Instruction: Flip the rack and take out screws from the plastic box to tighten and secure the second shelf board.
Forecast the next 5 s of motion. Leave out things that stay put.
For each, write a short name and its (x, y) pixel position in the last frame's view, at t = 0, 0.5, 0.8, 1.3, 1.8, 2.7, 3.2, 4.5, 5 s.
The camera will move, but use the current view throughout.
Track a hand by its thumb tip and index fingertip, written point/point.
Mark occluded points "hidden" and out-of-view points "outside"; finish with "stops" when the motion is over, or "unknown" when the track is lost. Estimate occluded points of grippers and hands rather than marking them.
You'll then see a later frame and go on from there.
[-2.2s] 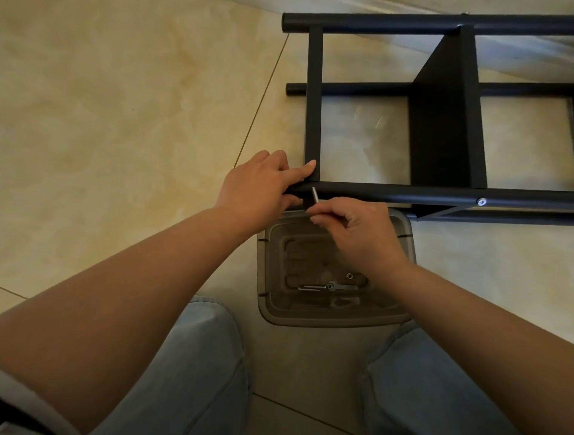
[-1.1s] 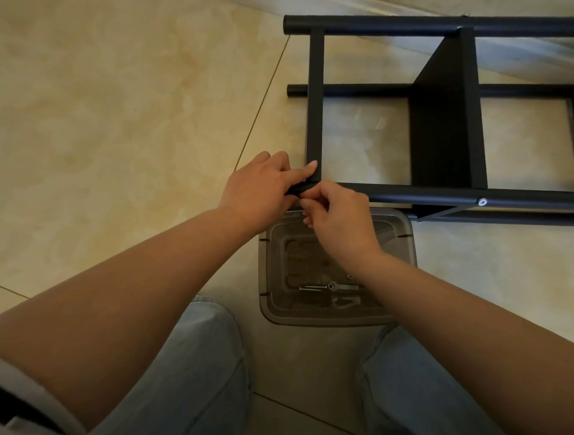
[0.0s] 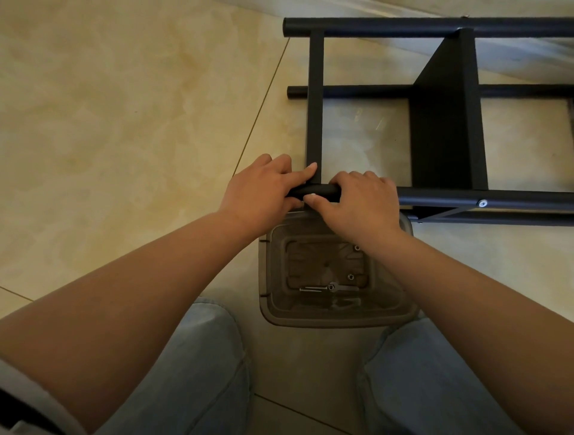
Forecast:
small silver nut: (351, 277) (351, 277) (351, 277) hidden hidden hidden hidden (293, 205) hidden
left hand: (304, 187)/(315, 146) (309, 192)/(316, 147) (320, 184)/(318, 144) (322, 185)/(319, 142) (321, 186)/(319, 141) (323, 186)/(320, 143) (322, 188)/(318, 147) (284, 216)/(290, 149) (282, 216)/(286, 151)
right hand: (306, 187)/(330, 184) (310, 188)/(323, 181) (329, 219)/(329, 211) (352, 266)/(346, 257) (350, 274)/(345, 273) (341, 239)/(330, 239) (358, 173)/(342, 170) (282, 198)/(280, 201) (275, 208)/(277, 213)

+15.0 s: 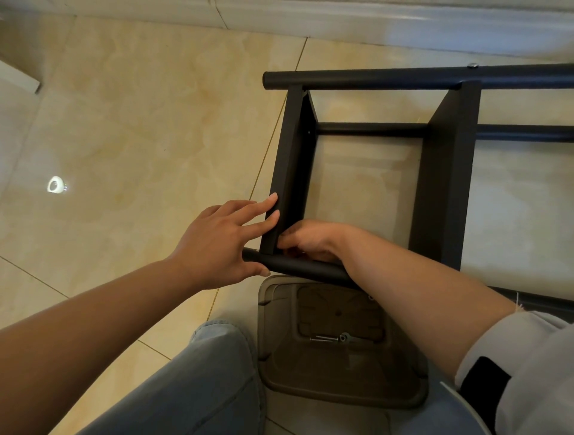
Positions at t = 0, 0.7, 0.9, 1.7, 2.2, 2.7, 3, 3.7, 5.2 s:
black metal shelf rack: (443, 176) (443, 176) (443, 176) (443, 176) (440, 195) (447, 183) (466, 172) (502, 195) (490, 179)
left hand: (267, 272)/(275, 213) (269, 270)/(276, 211) (269, 271)/(276, 212) (284, 266)/(284, 207) (292, 137)/(280, 118) (300, 109)/(296, 118) (301, 71)/(294, 72) (269, 127)/(256, 128) (245, 233)/(239, 205)
right hand: (272, 244)/(271, 251) (276, 247)/(274, 249) (277, 248)/(270, 247) (284, 235)/(282, 238) (369, 85)/(362, 68) (381, 75)/(371, 55) (405, 20)/outside (384, 91)/(378, 56) (232, 243)/(263, 218)

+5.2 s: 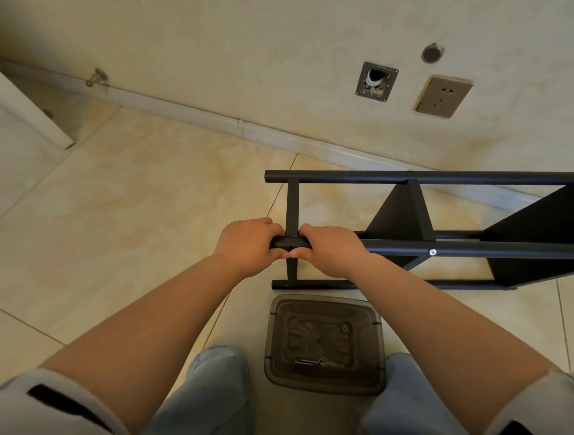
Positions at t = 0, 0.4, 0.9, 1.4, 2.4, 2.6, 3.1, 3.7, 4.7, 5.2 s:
silver screw: (309, 361) (309, 361) (309, 361) (309, 361) hidden hidden (307, 300) (315, 271) hidden hidden
left hand: (292, 242)/(284, 230) (294, 246)/(284, 236) (309, 253)/(297, 200) (304, 260)/(298, 202) (307, 262)/(299, 204) (307, 262)/(300, 204) (310, 267)/(307, 207) (307, 267)/(311, 209) (303, 265)/(310, 213) (303, 264)/(310, 213)
right hand: (285, 246)/(298, 238) (290, 251)/(297, 243) (312, 296)/(303, 282) (325, 347)/(319, 343) (301, 347)/(300, 344) (305, 344)/(303, 346) (306, 303)/(300, 303) (308, 283)/(295, 274) (304, 270)/(293, 263) (304, 271)/(292, 266)

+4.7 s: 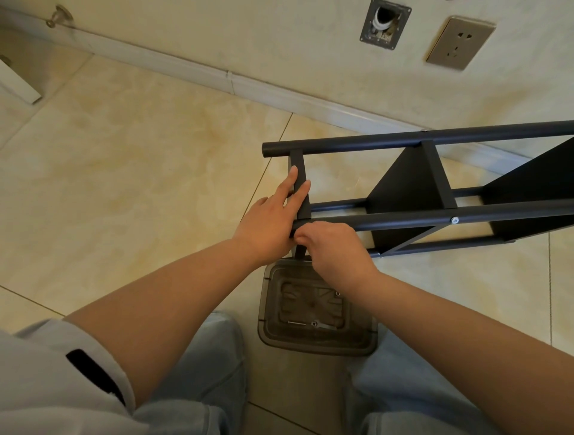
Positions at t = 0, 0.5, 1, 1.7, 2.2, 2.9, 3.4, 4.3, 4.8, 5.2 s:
left hand: (298, 231)/(307, 175) (298, 230)/(307, 175) (301, 230)/(310, 175) (311, 224)/(309, 176) (307, 229)/(309, 178) (311, 226)/(308, 176) (311, 226)/(308, 175) (313, 226)/(309, 176) (321, 226)/(309, 176) (321, 223)/(308, 173)
right hand: (300, 236)/(288, 229) (300, 237)/(287, 232) (298, 227)/(302, 224) (299, 226)/(308, 217) (299, 228)/(305, 218) (300, 221)/(304, 207) (302, 239)/(310, 234) (297, 222)/(309, 208) (333, 250)/(332, 242) (335, 306)/(326, 293)

